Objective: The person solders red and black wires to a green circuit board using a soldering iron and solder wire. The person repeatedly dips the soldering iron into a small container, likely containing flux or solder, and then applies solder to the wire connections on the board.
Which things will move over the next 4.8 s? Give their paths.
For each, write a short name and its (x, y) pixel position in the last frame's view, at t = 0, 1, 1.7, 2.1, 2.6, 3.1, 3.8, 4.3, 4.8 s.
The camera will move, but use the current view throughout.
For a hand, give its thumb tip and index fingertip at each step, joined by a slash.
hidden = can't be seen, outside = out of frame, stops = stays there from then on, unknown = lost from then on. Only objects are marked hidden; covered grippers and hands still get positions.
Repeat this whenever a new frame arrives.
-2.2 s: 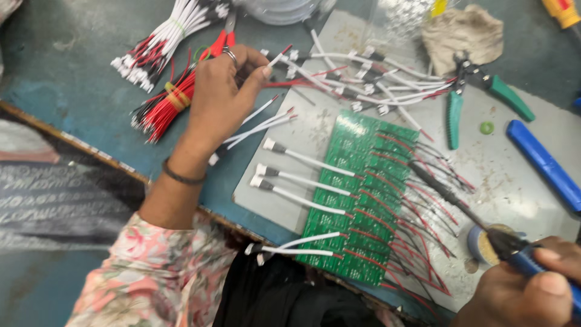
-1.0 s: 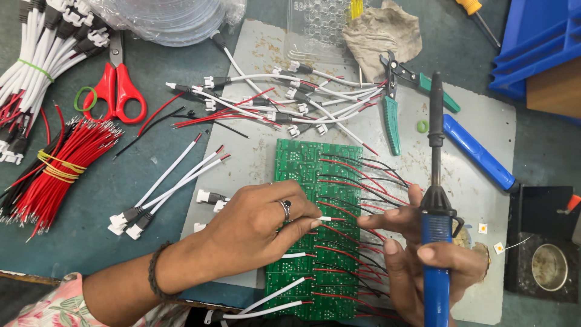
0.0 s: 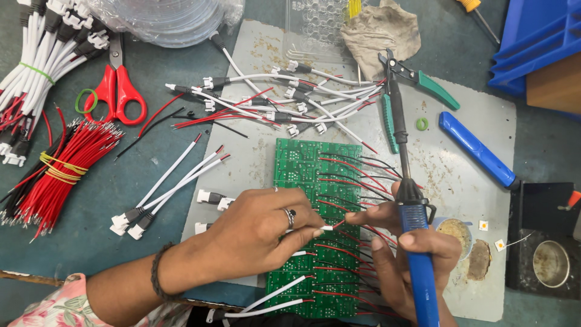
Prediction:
blue soldering iron: (409, 195) outside outside outside outside outside (531, 317) (506, 227) outside
white connector cable with red and black leads: (272, 216) (469, 196) (487, 197) (488, 197) (449, 185) (243, 238) (253, 240) (255, 228) (272, 214)
left hand: (316, 236)/(315, 228) (477, 247)/(475, 242) (485, 241)/(485, 238) (488, 242)/(488, 239) (458, 217)/(467, 213) (281, 238)/(282, 229) (284, 247)/(281, 237) (282, 237)/(279, 224) (301, 211)/(302, 202)
right hand: (375, 238)/(408, 235) outside outside outside outside (564, 245)/(555, 214) (484, 236)/(480, 224) (501, 265)/(510, 244) outside

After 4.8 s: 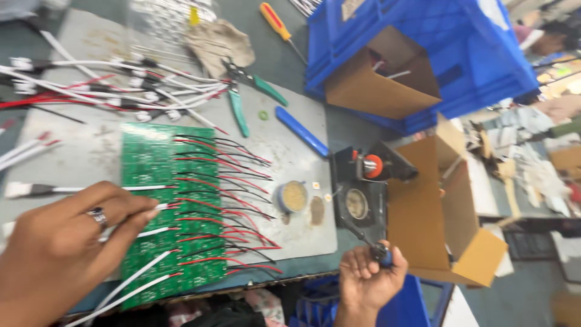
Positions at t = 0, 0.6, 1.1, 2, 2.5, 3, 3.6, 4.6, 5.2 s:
blue soldering iron: (379, 253) (374, 253) (387, 249) (381, 243) (391, 249) (404, 239) (389, 227) (336, 206) (296, 208)
white connector cable with red and black leads: (104, 227) (106, 225) (107, 183) (115, 188) (97, 192) (79, 185) (57, 180) (92, 171) (105, 179)
left hand: (147, 217)/(148, 207) (153, 207)/(159, 195) (105, 190)/(110, 194) (114, 192)/(113, 196) (124, 192)/(122, 188) (148, 184)/(141, 178) (131, 180)/(130, 172) (155, 180)/(145, 177) (158, 183)/(134, 190)
right hand: (398, 250)/(383, 248) (389, 250)/(383, 250) (407, 246)/(397, 244) (398, 239)/(388, 237) (412, 246)/(403, 244) (433, 238)/(412, 238) (411, 219)/(395, 222) (342, 201)/(350, 194) (327, 205)/(318, 204)

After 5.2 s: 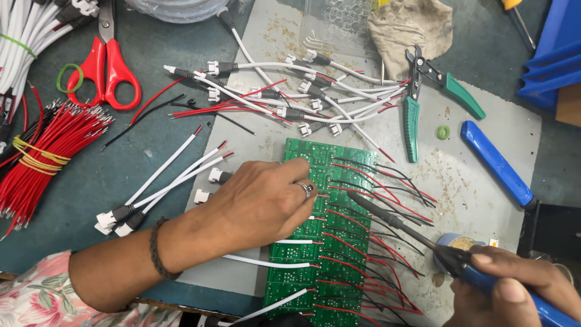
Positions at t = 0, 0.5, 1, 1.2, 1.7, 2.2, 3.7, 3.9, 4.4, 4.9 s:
blue soldering iron: (452, 260) (433, 251) (426, 248) (419, 246) (413, 250) (412, 249) (425, 245) (424, 244) (411, 245) (404, 246)
white connector cable with red and black leads: (268, 186) (264, 187) (260, 193) stops
left hand: (312, 201)/(289, 202) (307, 200)/(285, 204) (305, 196)/(291, 197) (304, 196)/(290, 197) (302, 198)/(290, 197) (301, 198)/(290, 197) (303, 196)/(290, 195) (301, 194)/(290, 194) stops
right hand: (509, 280)/(489, 267) (481, 253)/(463, 259) (479, 260)/(476, 254) (467, 262)/(454, 254) (462, 267)/(443, 259) (459, 264)/(442, 255) (469, 246)/(496, 256) (474, 256)/(501, 246) (457, 257)/(466, 241) (442, 260)/(439, 241)

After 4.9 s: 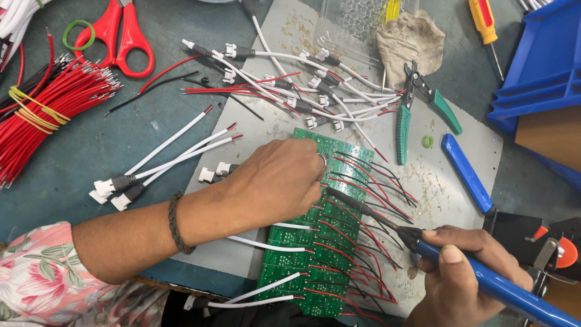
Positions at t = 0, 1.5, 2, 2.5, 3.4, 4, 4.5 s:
blue soldering iron: (411, 238) (420, 238) (414, 237) (533, 271) (542, 305) (540, 302) outside
white connector cable with red and black leads: (272, 176) (273, 169) (274, 169) (268, 165) (265, 158) (269, 161) (278, 170)
left hand: (313, 182)/(302, 181) (319, 183)/(308, 179) (318, 182)/(307, 178) (316, 182)/(306, 175) (288, 178)/(279, 170) (292, 181)/(283, 171) (328, 186)/(315, 177)
right hand: (449, 251)/(443, 235) (463, 246)/(497, 245) (459, 251)/(448, 243) outside/(564, 295) (576, 316)/(564, 310) (577, 314)/(565, 310) outside/(575, 314)

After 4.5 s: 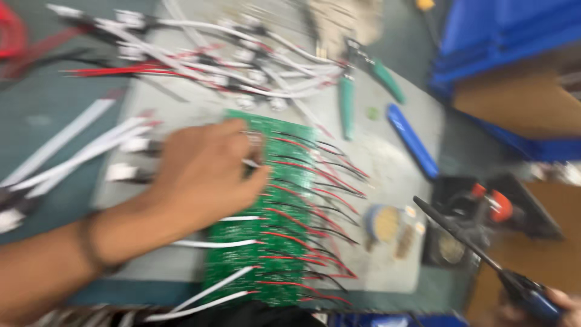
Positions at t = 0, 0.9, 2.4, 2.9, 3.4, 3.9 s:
blue soldering iron: (517, 286) (363, 212) (370, 212) (392, 210) (381, 228) (381, 230)
left hand: (264, 169)/(250, 159) (255, 167)/(242, 162) (250, 166)/(239, 161) (251, 165)/(240, 161) (258, 168)/(248, 162) (259, 174)/(249, 167)
right hand: (513, 268)/(503, 268) (396, 210)/(406, 214) (400, 206)/(408, 219) (425, 214)/(432, 235) (418, 249)/(414, 228) (407, 232)/(391, 230)

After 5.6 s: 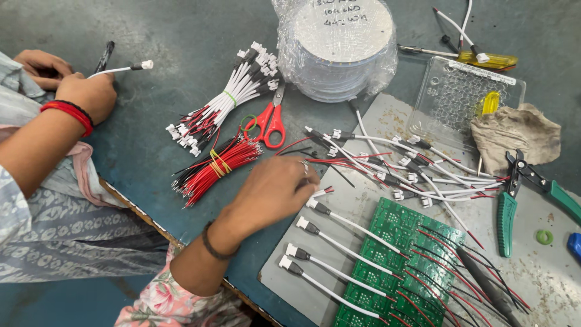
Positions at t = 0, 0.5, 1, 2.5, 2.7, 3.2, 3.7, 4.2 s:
blue soldering iron: hidden hidden (516, 311) outside outside outside outside outside
white connector cable with red and black leads: (295, 198) (287, 191) (286, 158) (414, 252) (414, 253) (416, 252) (465, 253) (510, 281)
left hand: (313, 185)/(312, 182) (312, 195)/(307, 192) (320, 159)/(324, 141) (491, 299)/(492, 291) (492, 301)/(495, 293) (496, 310)/(501, 303) outside outside

